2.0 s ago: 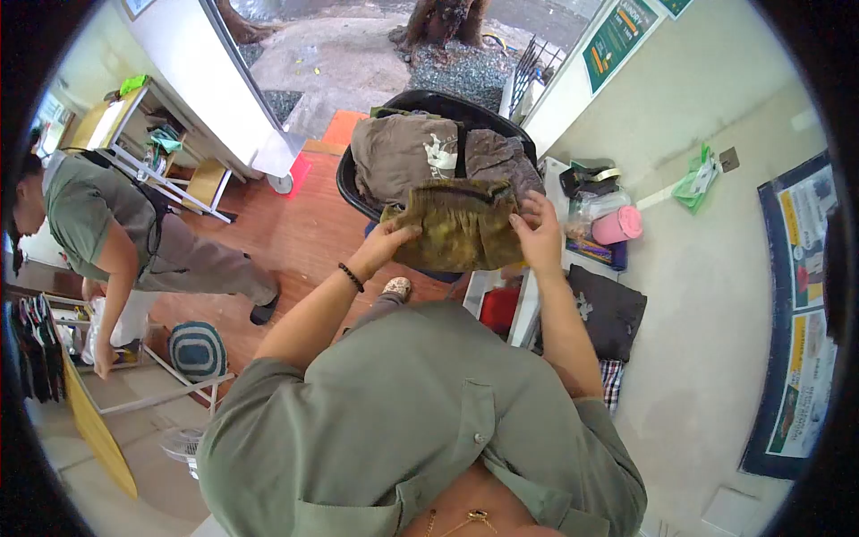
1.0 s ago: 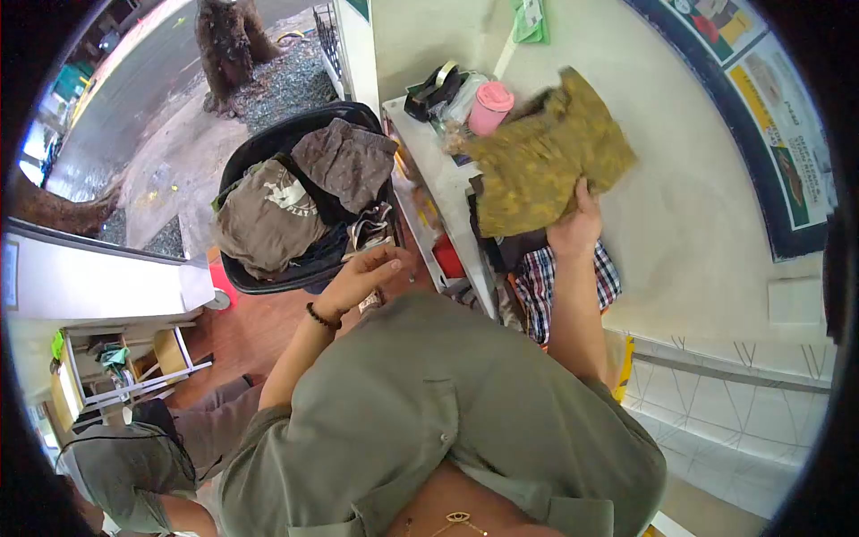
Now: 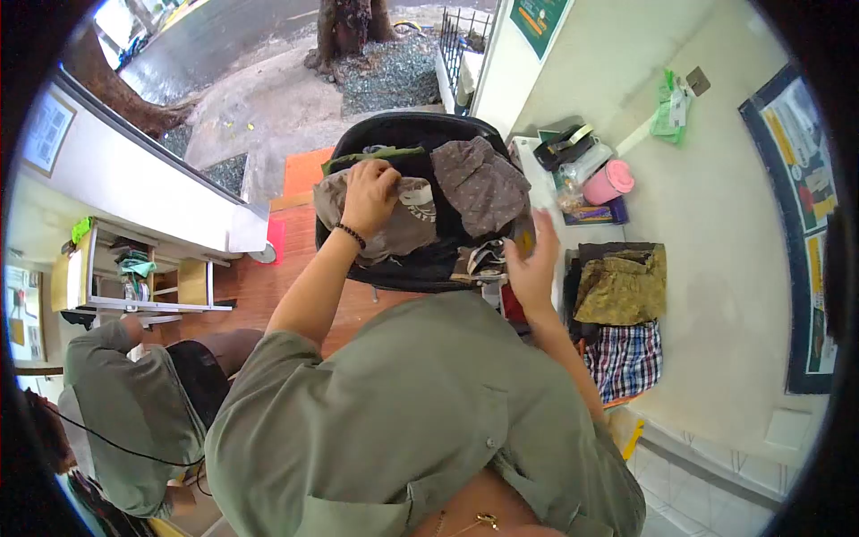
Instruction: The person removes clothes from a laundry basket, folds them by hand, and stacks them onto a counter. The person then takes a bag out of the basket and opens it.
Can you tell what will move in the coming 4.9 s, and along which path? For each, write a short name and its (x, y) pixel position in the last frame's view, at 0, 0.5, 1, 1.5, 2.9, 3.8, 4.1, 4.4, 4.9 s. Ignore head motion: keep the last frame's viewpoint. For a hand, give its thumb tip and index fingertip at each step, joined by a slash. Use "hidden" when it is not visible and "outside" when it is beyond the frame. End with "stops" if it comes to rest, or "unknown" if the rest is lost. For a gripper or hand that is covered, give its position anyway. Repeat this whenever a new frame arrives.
taupe T-shirt with white logo: (383, 212) (412, 189) (478, 246) (633, 354) (644, 351) stops
grey patterned shorts: (479, 183) (479, 183) (479, 183) (479, 183) (553, 167) (624, 276) stops
left hand: (395, 186)/(397, 174) (357, 158)/(342, 148) (486, 204)/(516, 218) (653, 289)/(648, 316) (560, 184)/(560, 171) (534, 317)/(537, 313) (499, 285)/(501, 278) (405, 205)/(393, 188) (372, 195)/(348, 180)
right hand: (507, 244)/(535, 210) (424, 169)/(426, 158) (528, 295)/(566, 246) (646, 391)/(648, 385) (577, 279)/(563, 263) (632, 295)/(631, 293) (643, 263)/(679, 265) (602, 257)/(624, 245) (605, 259)/(624, 246)

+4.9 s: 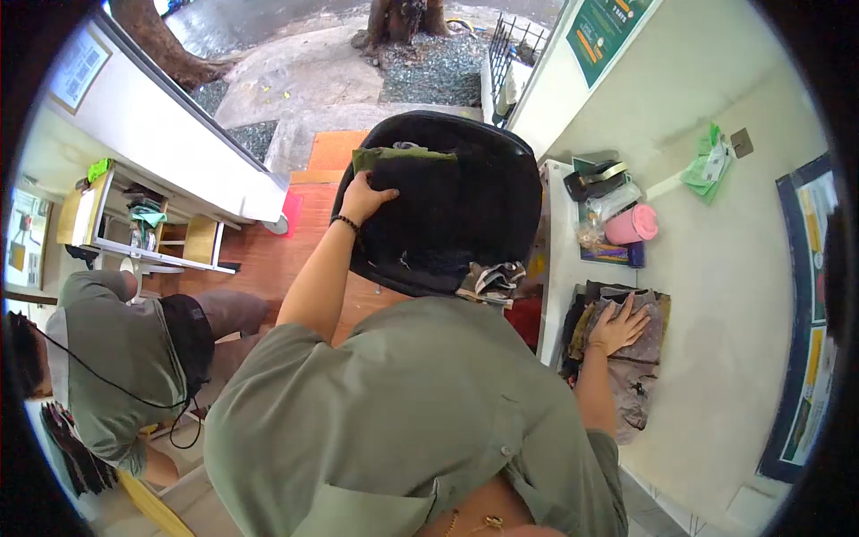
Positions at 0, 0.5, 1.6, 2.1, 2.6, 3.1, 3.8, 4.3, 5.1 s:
black T-shirt: (409, 208) (431, 222) (641, 410) (616, 408) stops
green printed T-shirt: (400, 156) (400, 156) (400, 156) (400, 156) (400, 156) (400, 156) (406, 184) (418, 197) (415, 196)
left hand: (394, 192)/(372, 172) (396, 231)/(400, 208) (612, 405)/(641, 373) (614, 376)/(623, 363) (635, 329)/(644, 301) (587, 350)/(609, 326) (438, 223)/(445, 202) (376, 182)/(375, 163) (427, 172)/(426, 150)
right hand: (613, 301)/(634, 293) (614, 301)/(634, 293) (649, 437)/(652, 408) (625, 437)/(627, 438) (596, 395)/(624, 386) (623, 380)/(646, 374) (457, 288)/(470, 262) (455, 280)/(464, 273) (458, 283)/(462, 275)

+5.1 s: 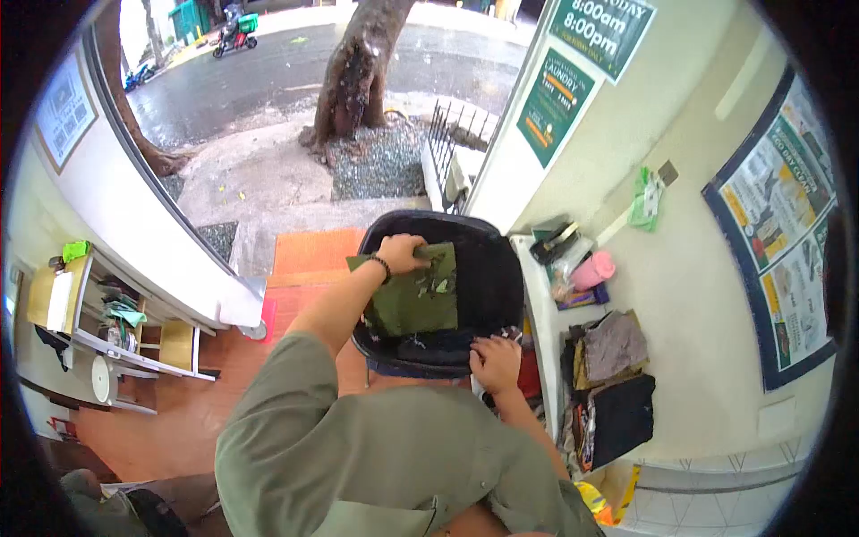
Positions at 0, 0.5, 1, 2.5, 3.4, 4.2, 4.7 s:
green printed T-shirt: (409, 289) (419, 300) (455, 303) (620, 347) (626, 345) (663, 350) (663, 350)
black folded garment: hidden hidden hidden (437, 284) (452, 290) (671, 318) (612, 347)
left hand: (429, 265)/(423, 246) (421, 289)/(429, 274) (455, 284)/(458, 271) (427, 289)/(437, 262) (457, 265)/(454, 248) (647, 294)/(661, 294) (534, 325)/(545, 324)
right hand: (475, 353)/(476, 346) (474, 356)/(477, 349) (493, 353)/(517, 310) (596, 342)/(612, 328) (591, 326)/(611, 312) (674, 363)/(682, 344) (600, 339)/(619, 329)

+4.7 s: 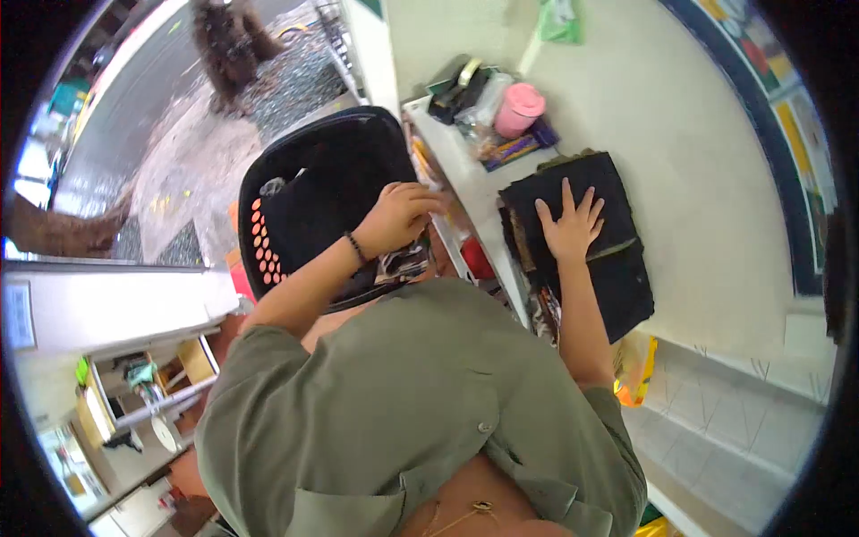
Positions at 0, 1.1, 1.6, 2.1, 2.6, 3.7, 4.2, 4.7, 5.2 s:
black folded garment: (362, 161) (366, 184) (473, 221) (611, 295) stops
beige and black checked cloth: (404, 262) (404, 262) hidden hidden hidden (386, 218) (388, 246) (408, 318) (505, 311)
left hand: (426, 220)/(441, 213) (364, 172)/(367, 175) (466, 206)/(478, 195) (572, 250)/(596, 213) (515, 270)/(533, 242) (352, 211)/(368, 204) (370, 265)/(354, 242) (440, 405)/(436, 386) (415, 432)/(413, 419)
right hand: (541, 203)/(568, 183) (542, 192)/(562, 172) (547, 243)/(510, 226) (621, 319)/(631, 318) (593, 263)/(620, 252) (441, 231)/(439, 202) (421, 245)/(402, 242) (405, 303)/(391, 312) (530, 316)/(511, 298)

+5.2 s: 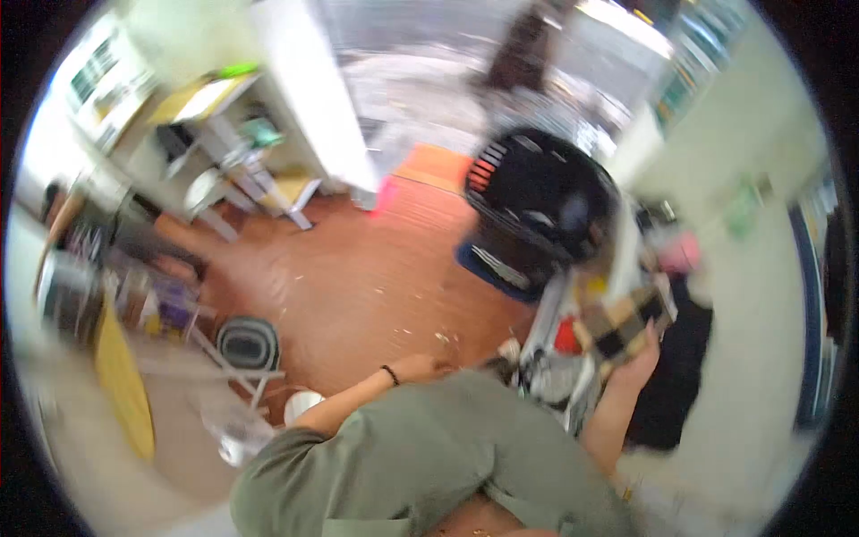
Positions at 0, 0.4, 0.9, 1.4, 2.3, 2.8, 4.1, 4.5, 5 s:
beige and black checked cloth: (624, 325) (705, 399) (649, 410) (660, 421) stops
black folded garment: (517, 181) (517, 181) (517, 181) (517, 181) (522, 175) (544, 154) (681, 323) (678, 333) (678, 333)
grey plaid boxer shorts: hidden hidden hidden hidden (564, 164) (564, 164) (564, 164) (545, 167) (604, 143)
left hand: (450, 374)/(453, 367) (462, 367)/(464, 364) (483, 349)/(483, 348) (574, 270)/(576, 265) (529, 179)/(530, 175) (535, 142)/(543, 142) (572, 225)/(579, 218) (548, 199)/(550, 183) (576, 210)/(593, 193)
right hand: (652, 322)/(642, 310) (711, 407)/(716, 395) (684, 390)/(705, 404) (684, 315)/(702, 311) (631, 278)/(647, 274) (576, 203)/(549, 203) (702, 314)/(726, 329) (675, 312)/(691, 320) (595, 187)/(595, 189)

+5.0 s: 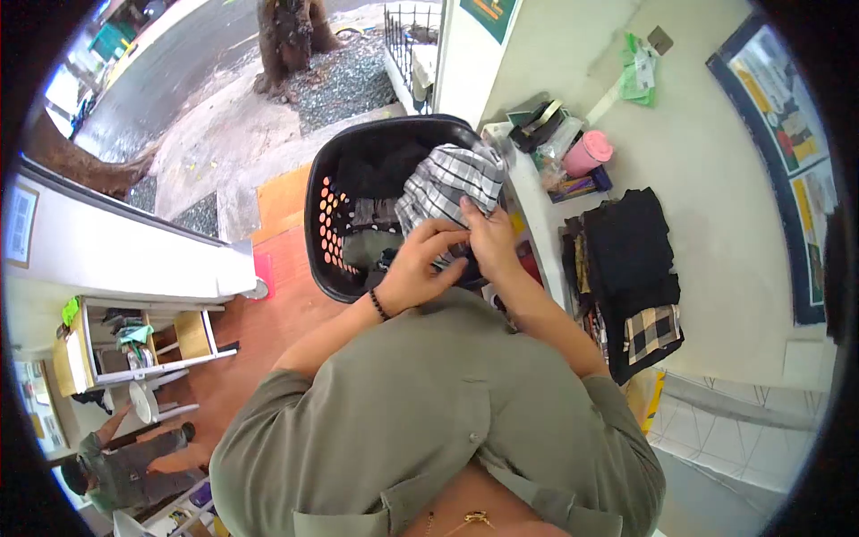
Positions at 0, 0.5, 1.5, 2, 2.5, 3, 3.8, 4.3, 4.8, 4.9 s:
grey plaid boxer shorts: (450, 191) (512, 274) (677, 336) (664, 320) stops
black T-shirt: (376, 168) (376, 168) (376, 168) (376, 168) (376, 168) (395, 176) (424, 243) (482, 182) (643, 223) (667, 216)
left hand: (457, 262)/(466, 231) (457, 262)/(478, 231) (646, 311)/(650, 285) (618, 302)/(631, 284) (413, 225)/(413, 200) (414, 197)/(411, 167) (415, 198)/(403, 171) (440, 174)/(479, 181) (612, 149)/(634, 180) (645, 136)/(659, 169)
right hand: (460, 201)/(459, 194) (524, 282)/(530, 254) (670, 349)/(692, 367) (647, 294)/(672, 289) (644, 292)/(665, 290) (481, 286)/(497, 261) (459, 214)/(459, 171) (491, 258)/(474, 221) (645, 251)/(648, 237) (675, 255)/(681, 245)

